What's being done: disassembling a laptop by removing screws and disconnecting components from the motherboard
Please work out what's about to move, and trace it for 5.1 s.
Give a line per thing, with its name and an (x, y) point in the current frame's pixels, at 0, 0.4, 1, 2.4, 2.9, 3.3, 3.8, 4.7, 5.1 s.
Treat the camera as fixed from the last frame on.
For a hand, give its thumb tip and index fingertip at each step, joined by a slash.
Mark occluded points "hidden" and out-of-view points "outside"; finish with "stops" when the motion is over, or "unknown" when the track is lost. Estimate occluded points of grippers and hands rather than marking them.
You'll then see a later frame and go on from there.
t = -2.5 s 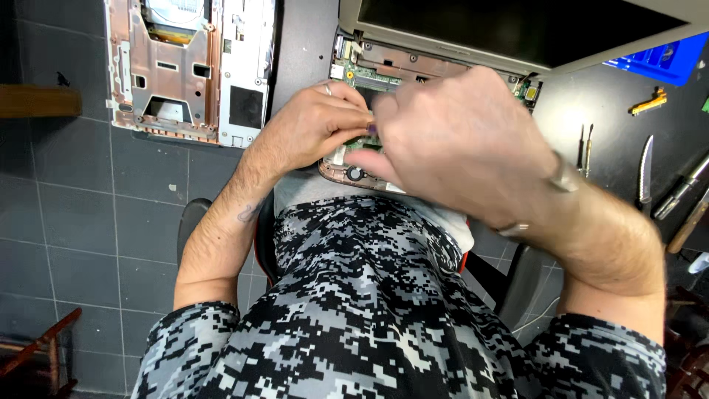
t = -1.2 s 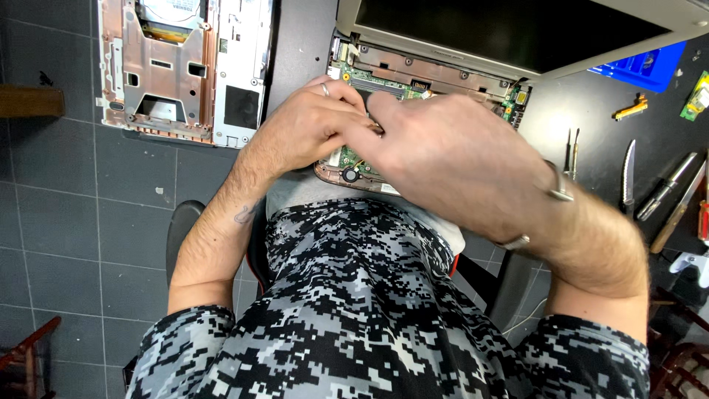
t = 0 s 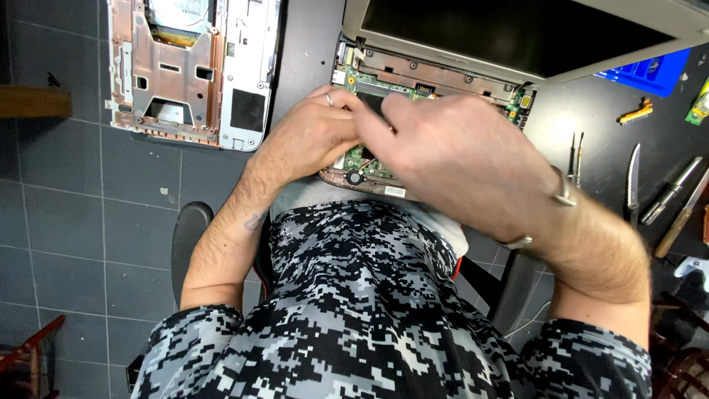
blue and yellow screwdriver: hidden hidden hidden (525, 180) (512, 173) (509, 175) (509, 177) (500, 181) (501, 178)
left hand: (368, 139)/(375, 137) (370, 139)/(377, 131) (363, 134)/(371, 138) (341, 154)/(335, 143) (339, 155)/(334, 135) (335, 154)/(333, 139) (309, 143)/(304, 124) (314, 138)/(300, 120) (319, 136)/(306, 111)
right hand: (384, 160)/(394, 129) (399, 136)/(406, 156) (354, 153)/(395, 142) (533, 191)/(537, 185) (520, 188)/(525, 180) (515, 190)/(522, 182) (513, 195)/(523, 188) (503, 198)/(520, 193) (503, 194)/(520, 190)

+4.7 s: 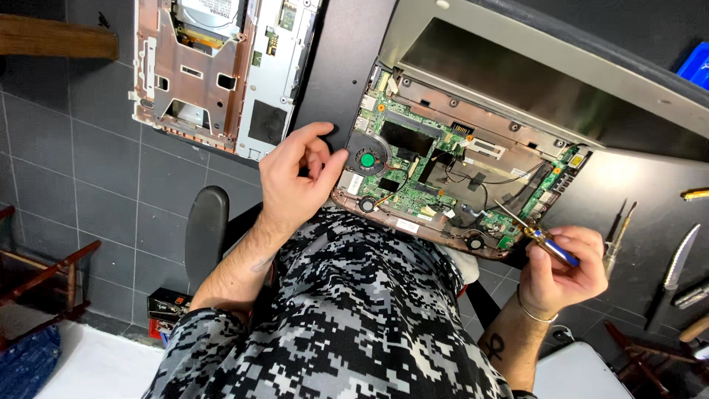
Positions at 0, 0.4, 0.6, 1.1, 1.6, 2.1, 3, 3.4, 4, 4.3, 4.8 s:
blue and yellow screwdriver: (536, 234) (538, 231) (537, 234) (545, 239) (575, 233) (567, 217) (569, 207) stops
thin multicolored cable with connector: (385, 198) (385, 198) (385, 198) (385, 198) (385, 198) (392, 195) (397, 195) (401, 191) (400, 188) (400, 184) (401, 181)
left hand: (343, 151)/(331, 131) (348, 148)/(339, 122) (353, 142)/(344, 114) (352, 144)/(348, 123) (366, 170)/(368, 164) (380, 193)/(389, 189) (376, 187)/(393, 193) (387, 193)/(387, 196) (391, 188)/(389, 195) (392, 187)/(391, 192) (390, 161)/(390, 161)
right hand: (535, 246)/(555, 243) (535, 241)/(556, 240) (536, 242)/(555, 243) (540, 244)/(559, 237) (569, 246)/(581, 254) (559, 222)/(568, 237) (565, 233)/(568, 244) (471, 215)/(471, 226) (418, 168)/(417, 155) (414, 164)/(411, 152) (419, 160)/(414, 153)

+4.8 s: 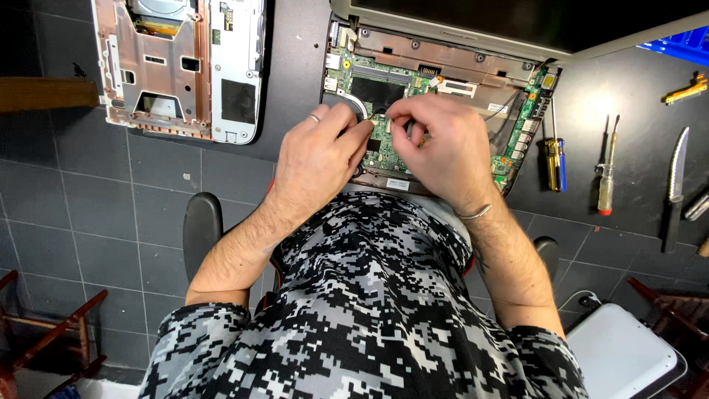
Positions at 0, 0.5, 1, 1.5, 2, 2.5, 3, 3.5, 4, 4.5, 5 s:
thin multicolored cable with connector: (380, 148) (379, 144) (379, 140) (372, 143) (377, 143) (383, 135) (387, 135) (387, 132) (386, 120) hidden hidden
left hand: (367, 132)/(367, 133) (365, 129)/(367, 132) (369, 145)/(378, 141) (366, 156)/(368, 152) (366, 154)/(363, 148) (378, 148)/(376, 148) (377, 155)/(375, 152) (367, 150)/(373, 146) (374, 140)/(357, 154) (387, 135)/(380, 139) (385, 139)/(376, 139)
right hand: (394, 124)/(387, 116) (396, 130)/(381, 130) (392, 130)/(385, 124) (383, 136)/(383, 121) (386, 144)/(392, 128) (397, 170)/(396, 177) (402, 170)/(400, 180) (381, 173)/(381, 172) (386, 172)/(388, 172) (384, 163)/(390, 166) (392, 160)/(390, 158)

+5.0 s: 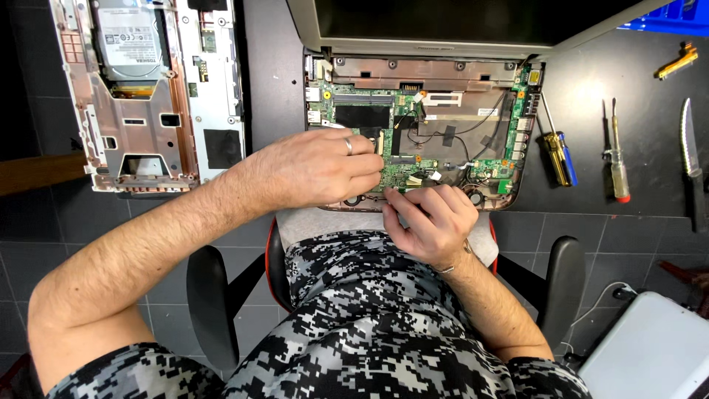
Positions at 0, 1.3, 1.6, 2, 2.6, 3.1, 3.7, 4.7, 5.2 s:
thin multicolored cable with connector: hidden hidden hidden (378, 181) (372, 165) (370, 167) (370, 164) (368, 167) hidden
left hand: (372, 170)/(364, 171) (375, 169)/(365, 170) (375, 170)/(362, 171) (372, 175)/(363, 181) (375, 210)/(373, 187) (370, 210)/(371, 188) (365, 214)/(367, 188) (364, 208)/(367, 188) (343, 176)/(364, 160)
right hand: (380, 193)/(378, 191) (379, 190)/(377, 189) (378, 188)/(379, 191) (377, 192)/(377, 190) (373, 194)/(367, 188) (364, 207)/(363, 190) stops

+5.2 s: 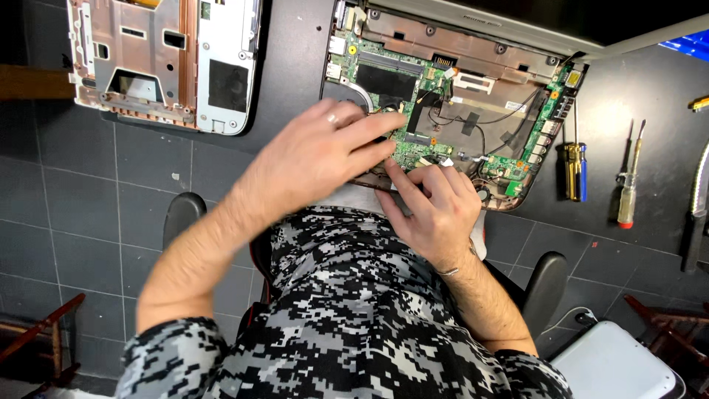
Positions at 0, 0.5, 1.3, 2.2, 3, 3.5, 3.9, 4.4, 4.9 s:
clear screwdriver with red cap: (631, 176) (631, 176) (631, 176) (413, 186) (422, 202) (425, 208) stops
left hand: (362, 148)/(390, 134) (370, 147)/(368, 149) (358, 143)/(383, 148) (384, 141)/(387, 147) (401, 134)/(392, 141) (405, 155)/(386, 157) (405, 162)/(388, 159) (397, 141)/(388, 153) (401, 145)/(392, 151)
right hand: (378, 184)/(384, 163) (381, 182)/(383, 163) (534, 190)/(535, 195) (418, 202)/(420, 186) (414, 208)/(411, 174) (413, 213)/(414, 180) (414, 215)/(414, 181) (417, 213)/(415, 182) (418, 212)/(415, 174)

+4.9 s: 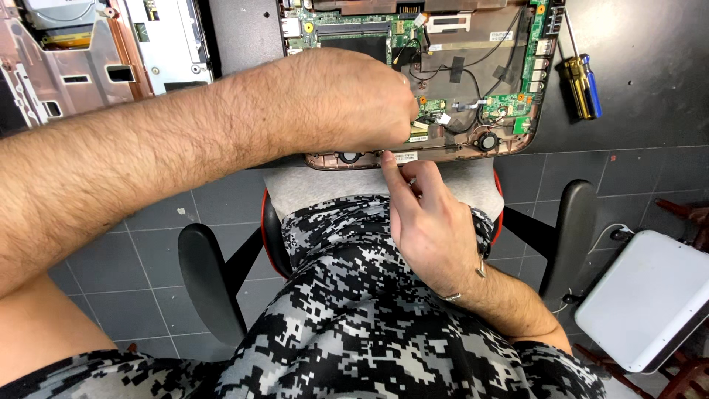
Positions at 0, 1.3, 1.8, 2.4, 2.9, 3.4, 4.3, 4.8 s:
clear screwdriver with red cap: (412, 185) (412, 184) (416, 181) (456, 168) (471, 120) (422, 92) (405, 90) (406, 92)
left hand: (366, 123)/(358, 133) (377, 121)/(363, 130) (361, 113)/(355, 128) (356, 113)/(370, 114) (336, 125)/(353, 112) (340, 120)/(338, 115) (330, 120)/(331, 121) (327, 123)/(340, 117)
right hand: (403, 193)/(386, 153) (399, 196)/(387, 153) (405, 193)/(391, 151) (440, 170)/(426, 129) (412, 101)/(400, 96) (373, 115)/(372, 118) (359, 117)/(361, 120) (358, 119)/(361, 119)

